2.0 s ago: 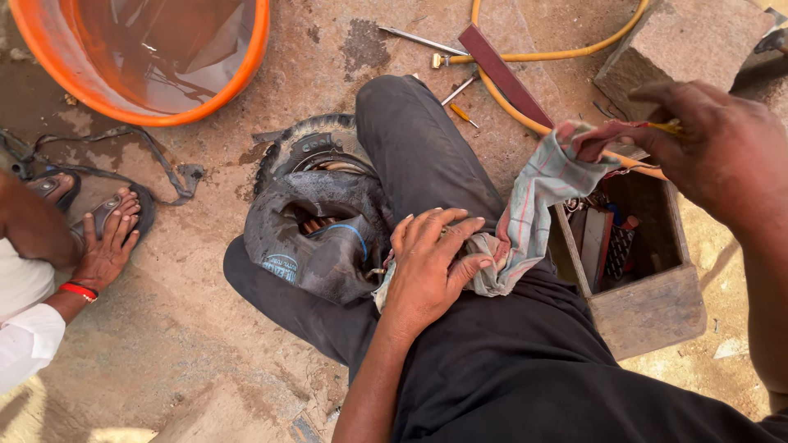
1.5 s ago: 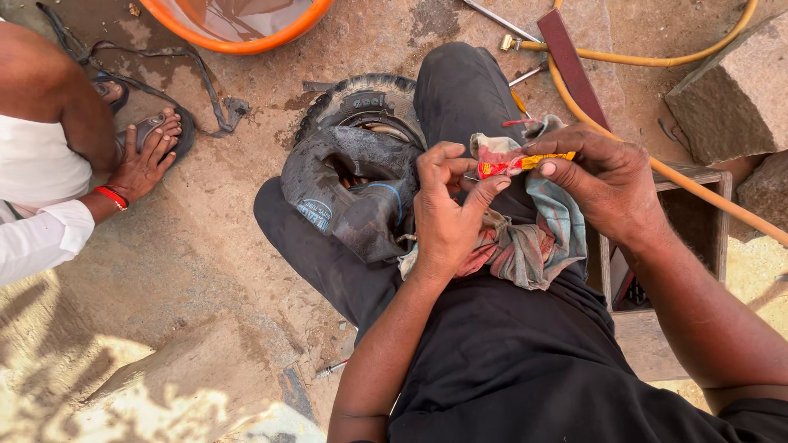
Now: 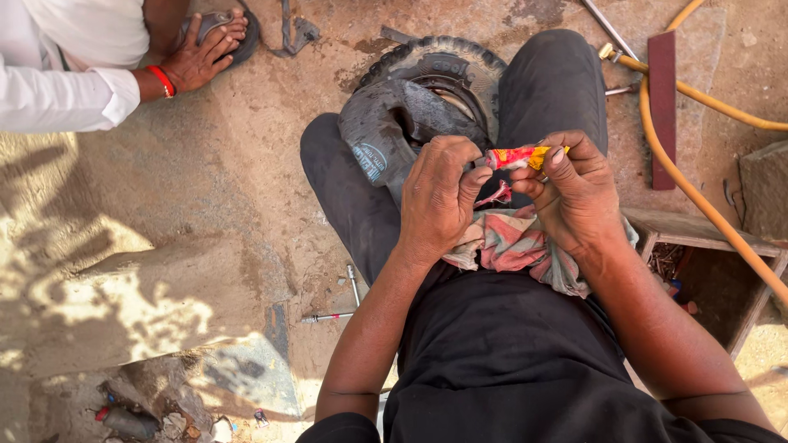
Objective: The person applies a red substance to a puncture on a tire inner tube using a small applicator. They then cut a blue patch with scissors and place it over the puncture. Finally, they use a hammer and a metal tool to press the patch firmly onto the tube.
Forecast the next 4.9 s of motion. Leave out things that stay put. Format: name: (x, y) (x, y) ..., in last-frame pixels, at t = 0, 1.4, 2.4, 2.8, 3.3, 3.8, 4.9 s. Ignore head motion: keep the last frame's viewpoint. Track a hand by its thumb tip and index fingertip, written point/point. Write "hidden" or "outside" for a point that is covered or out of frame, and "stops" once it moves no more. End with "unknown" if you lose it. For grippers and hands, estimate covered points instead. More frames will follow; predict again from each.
red and yellow glue tube: (522, 158) (441, 153) (444, 152) (447, 152) (442, 149) (431, 143) (419, 163)
left hand: (490, 172)/(473, 153) (351, 202)/(375, 215) (364, 203)/(383, 214) (369, 200)/(387, 210) (368, 201)/(386, 210) (364, 203)/(383, 212) (356, 202)/(375, 211)
right hand: (559, 153)/(549, 144) (453, 139)/(455, 136) (453, 139)/(458, 138) (454, 139)/(460, 139) (449, 135)/(456, 135) (435, 130)/(443, 130) (426, 146)/(434, 146)

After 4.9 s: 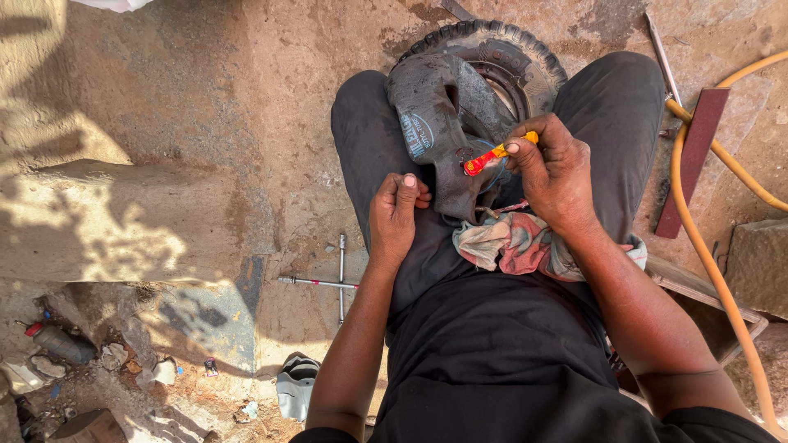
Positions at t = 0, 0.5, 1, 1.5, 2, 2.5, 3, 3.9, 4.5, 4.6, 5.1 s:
red and yellow glue tube: (497, 153) (489, 144) (501, 137) (517, 169) (502, 192) (597, 199) (532, 180) (512, 223) hidden hidden hidden
black rubber inner tube: (445, 130) (445, 130) (445, 130) (445, 130) (445, 130) (445, 130) (458, 132) (470, 132) stops
left hand: (410, 176)/(421, 190) (406, 177)/(418, 190) (414, 180)/(423, 192) (429, 207)/(436, 204) (457, 208)/(457, 200) (401, 199)/(414, 179) (450, 139)/(462, 170) (432, 164)/(472, 166) stops
right hand: (514, 138)/(518, 140) (497, 130)/(509, 131) (508, 125)/(514, 128) (550, 156)/(541, 153) (522, 188)/(521, 181) (619, 139)/(595, 156) (510, 171)/(504, 156) (503, 209)/(483, 170) (510, 206)/(484, 164) (507, 213)/(480, 170) (503, 214)/(478, 174)

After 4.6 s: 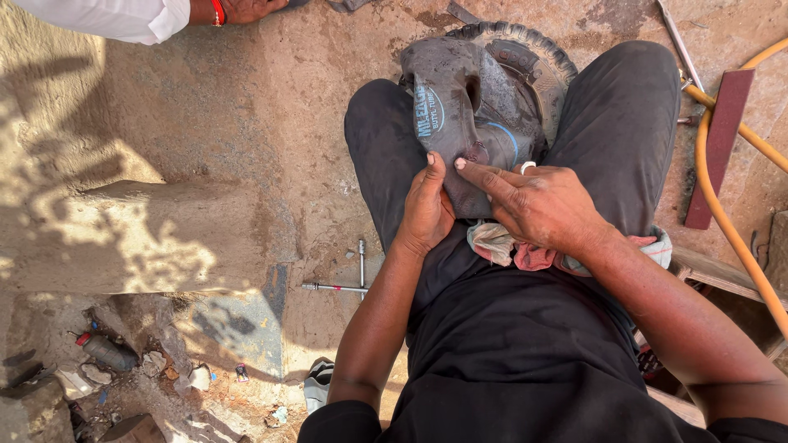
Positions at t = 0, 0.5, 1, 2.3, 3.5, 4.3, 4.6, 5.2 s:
red and yellow glue tube: hidden hidden hidden hidden (573, 149) (516, 144) (498, 159) (504, 159)
left hand: (427, 154)/(471, 157) (423, 153)/(468, 155) (426, 153)/(470, 155) (425, 166)/(463, 161) (478, 189)/(467, 178) (426, 167)/(423, 153) (427, 173)/(426, 162) (431, 171)/(433, 161)
right hand: (501, 200)/(470, 158) (498, 200)/(469, 162) (490, 202)/(462, 164) (480, 217)/(472, 175) (588, 108)/(583, 102) (506, 151)/(508, 146) (486, 168)/(499, 161) (492, 164)/(507, 158)

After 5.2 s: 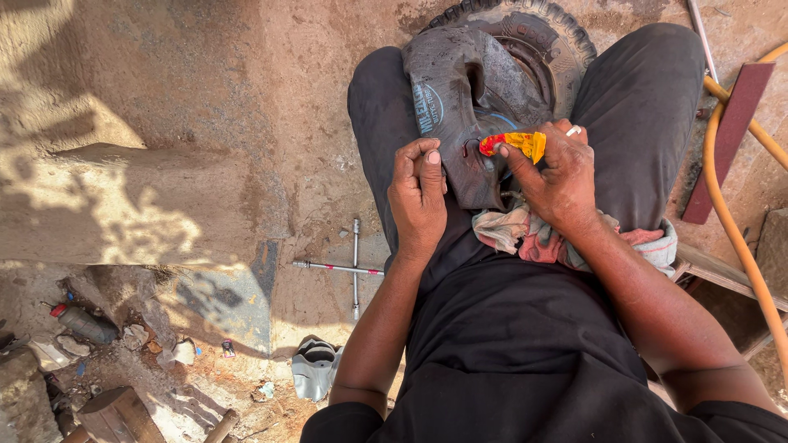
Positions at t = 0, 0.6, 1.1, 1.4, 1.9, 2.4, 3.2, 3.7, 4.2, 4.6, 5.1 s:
red and yellow glue tube: (513, 145) (512, 129) (506, 147) (521, 140) (527, 152) (592, 158) (505, 183) (501, 190) (500, 197) (514, 190) (513, 195)
left hand: (435, 154)/(437, 143) (444, 153)/(443, 141) (445, 153)/(436, 132) (436, 152)/(440, 138) (477, 159)/(473, 135) (433, 168)/(410, 139) (439, 134)/(482, 136) (436, 137)/(481, 138) (444, 143)/(486, 142) stops
right hand: (500, 150)/(517, 145) (500, 138)/(520, 137) (497, 154)/(519, 150) (509, 145)/(538, 149) (512, 153)/(516, 149) (611, 116)/(580, 137) (504, 174)/(482, 140) (498, 187)/(478, 145) (497, 195)/(477, 146) (508, 187)/(494, 146) (501, 194)/(488, 149)

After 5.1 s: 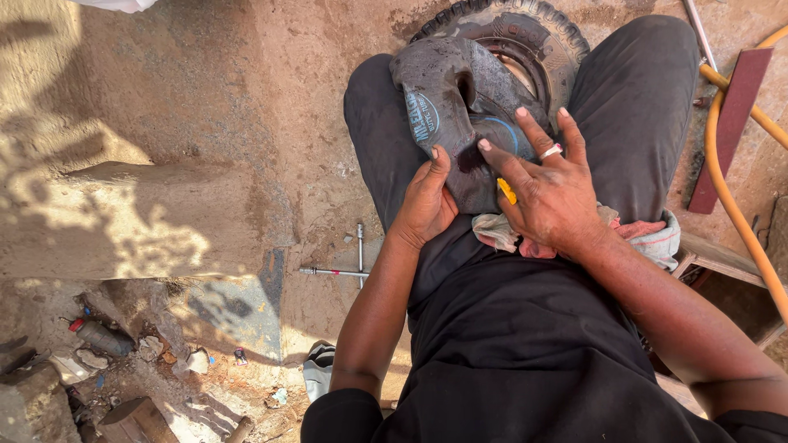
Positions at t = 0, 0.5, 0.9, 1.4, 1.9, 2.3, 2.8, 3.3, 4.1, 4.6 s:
red and yellow glue tube: (506, 191) (506, 192) (487, 200) (481, 202) (481, 203) (483, 206) (476, 210) (521, 191) (660, 283) (660, 283)
black rubber inner tube: (459, 118) (460, 118) (461, 119) (462, 118) (462, 119) (463, 117) (461, 117) (459, 120) (453, 114) (441, 112)
left hand: (432, 144)/(475, 142) (432, 147)/(475, 143) (431, 152)/(475, 148) (430, 152)/(473, 147) (429, 152)/(469, 146) (429, 150)/(466, 143) (425, 149)/(464, 143) (426, 148)/(468, 143) (434, 143)/(455, 128) (408, 20)/outside
right hand: (495, 191)/(478, 147) (499, 186)/(482, 150) (483, 207)/(467, 155) (473, 207)/(463, 156) (475, 207)/(475, 149) (478, 203)/(479, 155) (475, 214)/(471, 164) (513, 176)/(511, 161) (663, 322)/(671, 334) (682, 301)/(705, 295)

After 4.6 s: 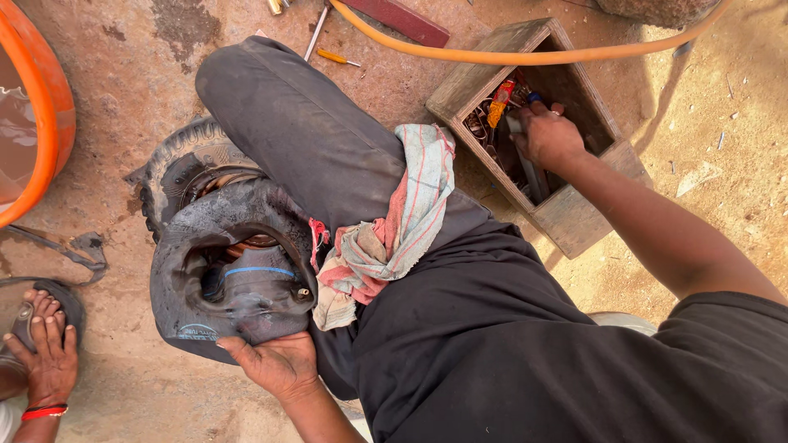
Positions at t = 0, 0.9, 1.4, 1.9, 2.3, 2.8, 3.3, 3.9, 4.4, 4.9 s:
blue patch sheet: hidden hidden (514, 105) (543, 98) (424, 160) (315, 174) (283, 198) (223, 232) (224, 228) (182, 234)
metal scissors: hidden hidden hidden hidden hidden hidden (508, 134) (344, 162) (345, 143) (346, 137)
left hand: (112, 307)/(94, 268) (74, 308)/(79, 279) (81, 299)/(80, 277) (165, 335)/(150, 323) (400, 179)/(397, 158) (306, 213)/(304, 188) (265, 226)/(280, 213) (229, 264)/(221, 245) (238, 264)/(232, 238) (208, 268)/(188, 243)
right hand: (501, 133)/(509, 104) (501, 124)/(507, 115) (532, 126)/(538, 100) (544, 108)/(537, 71) (504, 131)/(495, 118) (470, 96)/(482, 74) (501, 125)/(527, 120) (386, 189)/(387, 145) (407, 174)/(379, 138) (379, 185)/(384, 158)

